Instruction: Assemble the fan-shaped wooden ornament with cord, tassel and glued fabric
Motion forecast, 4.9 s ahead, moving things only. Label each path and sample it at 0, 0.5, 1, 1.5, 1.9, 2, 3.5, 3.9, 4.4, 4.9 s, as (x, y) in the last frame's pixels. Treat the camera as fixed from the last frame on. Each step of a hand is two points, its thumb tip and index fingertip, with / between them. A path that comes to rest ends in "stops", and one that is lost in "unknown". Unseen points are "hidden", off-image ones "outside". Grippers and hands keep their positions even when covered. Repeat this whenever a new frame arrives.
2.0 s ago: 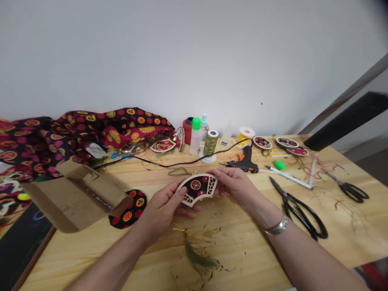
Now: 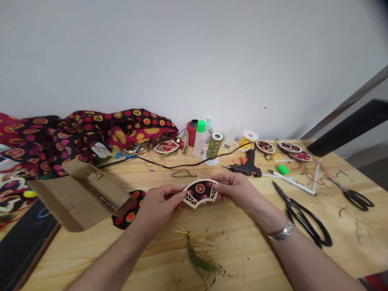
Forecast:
left hand: (190, 193)/(191, 190) (191, 196)/(192, 195) (187, 196)/(191, 196) (196, 208)/(193, 189) (196, 206)/(195, 194) (196, 206)/(195, 193) (196, 205)/(195, 193) (196, 205)/(194, 195) (197, 208)/(196, 197) (198, 209)/(195, 196)
right hand: (211, 184)/(206, 181) (211, 188)/(208, 189) (212, 190)/(209, 193) (212, 189)/(210, 194) (214, 190)/(210, 195) (215, 189)/(210, 194) (208, 205)/(209, 198) stops

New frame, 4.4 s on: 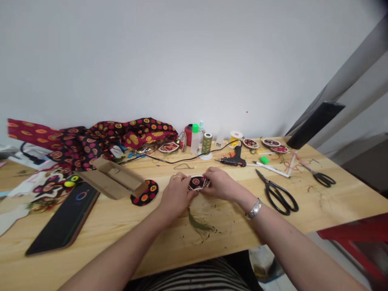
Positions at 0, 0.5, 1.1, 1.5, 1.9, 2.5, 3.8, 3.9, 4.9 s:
left hand: (195, 189)/(194, 182) (196, 190)/(193, 182) (183, 178)/(187, 172) (189, 186)/(194, 188) (192, 190)/(191, 177) stops
right hand: (202, 188)/(206, 183) (204, 188)/(207, 184) (202, 188)/(204, 183) (203, 188)/(204, 183) (204, 188)/(204, 181) (204, 188)/(205, 183) (204, 184)/(203, 174) (211, 168)/(210, 160) (204, 187)/(202, 179)

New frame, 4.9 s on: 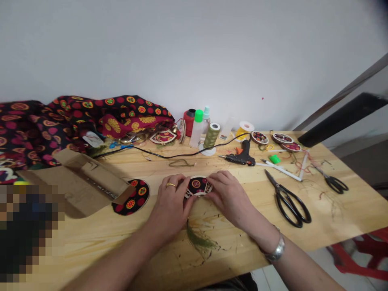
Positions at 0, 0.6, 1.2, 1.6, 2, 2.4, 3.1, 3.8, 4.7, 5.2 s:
green tassel with yellow loop: (195, 238) (195, 238) (195, 238) (195, 238) (195, 238) (195, 238) (203, 239) (217, 231) hidden hidden
left hand: (192, 194)/(192, 178) (193, 194)/(191, 180) (193, 194)/(190, 178) (193, 195)/(190, 178) (185, 187)/(182, 170) (176, 191)/(179, 170) (170, 195)/(176, 174) (187, 196)/(196, 189) (190, 199)/(188, 176) (192, 200)/(189, 171)
right hand: (206, 192)/(204, 183) (205, 193)/(203, 184) (227, 197)/(221, 188) (228, 198)/(220, 191) (256, 230)/(265, 252) (230, 242)/(224, 234) (197, 217)/(195, 224) (207, 211)/(209, 218) (238, 186)/(235, 188) (208, 199)/(204, 175)

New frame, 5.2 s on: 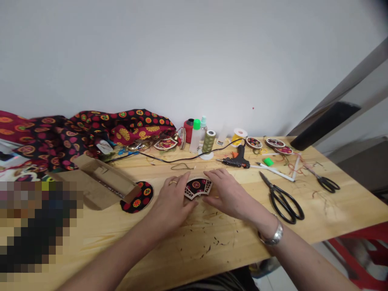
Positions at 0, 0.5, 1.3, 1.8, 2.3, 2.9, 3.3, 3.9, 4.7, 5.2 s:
fan-shaped wooden ornament with patterned fabric: (197, 187) (198, 187) (198, 187) (198, 188) (198, 187) (199, 186) (200, 186) (201, 210) (190, 182) (186, 183)
green tassel with yellow loop: hidden hidden hidden hidden hidden hidden (234, 203) (234, 203) (234, 203) (224, 199)
left hand: (193, 198)/(189, 172) (191, 195)/(189, 170) (193, 193)/(189, 170) (193, 194)/(190, 174) (193, 195)/(189, 173) (193, 194)/(193, 175) (193, 194)/(194, 176) (207, 214)/(212, 212) (197, 180)/(198, 183) (192, 180)/(194, 182)
right hand: (206, 196)/(202, 175) (207, 196)/(200, 170) (207, 193)/(200, 166) (207, 194)/(201, 168) (207, 195)/(200, 169) (202, 188)/(201, 185) (203, 175)/(203, 183) (203, 192)/(201, 199) (221, 175)/(221, 180) (218, 191)/(217, 197)

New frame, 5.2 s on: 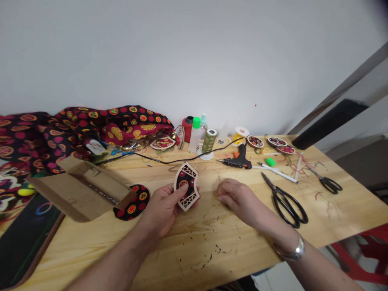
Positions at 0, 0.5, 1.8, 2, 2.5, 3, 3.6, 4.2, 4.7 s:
fan-shaped wooden ornament with patterned fabric: (186, 187) (179, 178) (184, 181) (185, 182) (185, 183) stops
green tassel with yellow loop: (227, 205) (197, 207) (202, 202) (203, 202) (206, 201) (207, 199) (208, 200) (210, 200) (210, 197)
left hand: (192, 185)/(194, 187) (182, 179)/(187, 176) (187, 185)/(190, 179) (189, 185)/(191, 176) (188, 185)/(191, 177) (188, 187)/(191, 181) (189, 186)/(192, 179) stops
right hand: (219, 195)/(219, 202) (192, 191)/(202, 197) (196, 182)/(202, 186) (196, 183)/(197, 178) (198, 182)/(199, 181) (199, 181)/(200, 182) (199, 181)/(200, 184) (199, 181)/(201, 185) (201, 177)/(203, 183)

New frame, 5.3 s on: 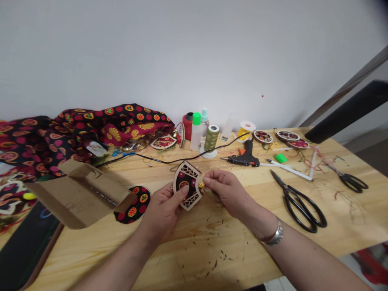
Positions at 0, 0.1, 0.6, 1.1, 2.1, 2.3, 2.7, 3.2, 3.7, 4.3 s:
fan-shaped wooden ornament with patterned fabric: (187, 187) (187, 186) (188, 187) (196, 196) (191, 193) (190, 192) (188, 190) stops
green tassel with yellow loop: (215, 200) (215, 199) (214, 198) (214, 202) (212, 206) (211, 202) (209, 202) stops
left hand: (190, 186)/(195, 180) (191, 186)/(195, 180) (192, 188)/(197, 182) (202, 198)/(207, 192) (197, 193)/(200, 193) (195, 192)/(198, 190) (193, 190)/(197, 188) stops
right hand: (202, 178)/(206, 185) (201, 180)/(206, 185) (202, 178)/(202, 187) (205, 177)/(200, 175) (205, 175)/(194, 175) (204, 184)/(196, 188) (204, 188)/(199, 189) (203, 189)/(197, 186) (203, 188)/(200, 189) (205, 186)/(203, 191)

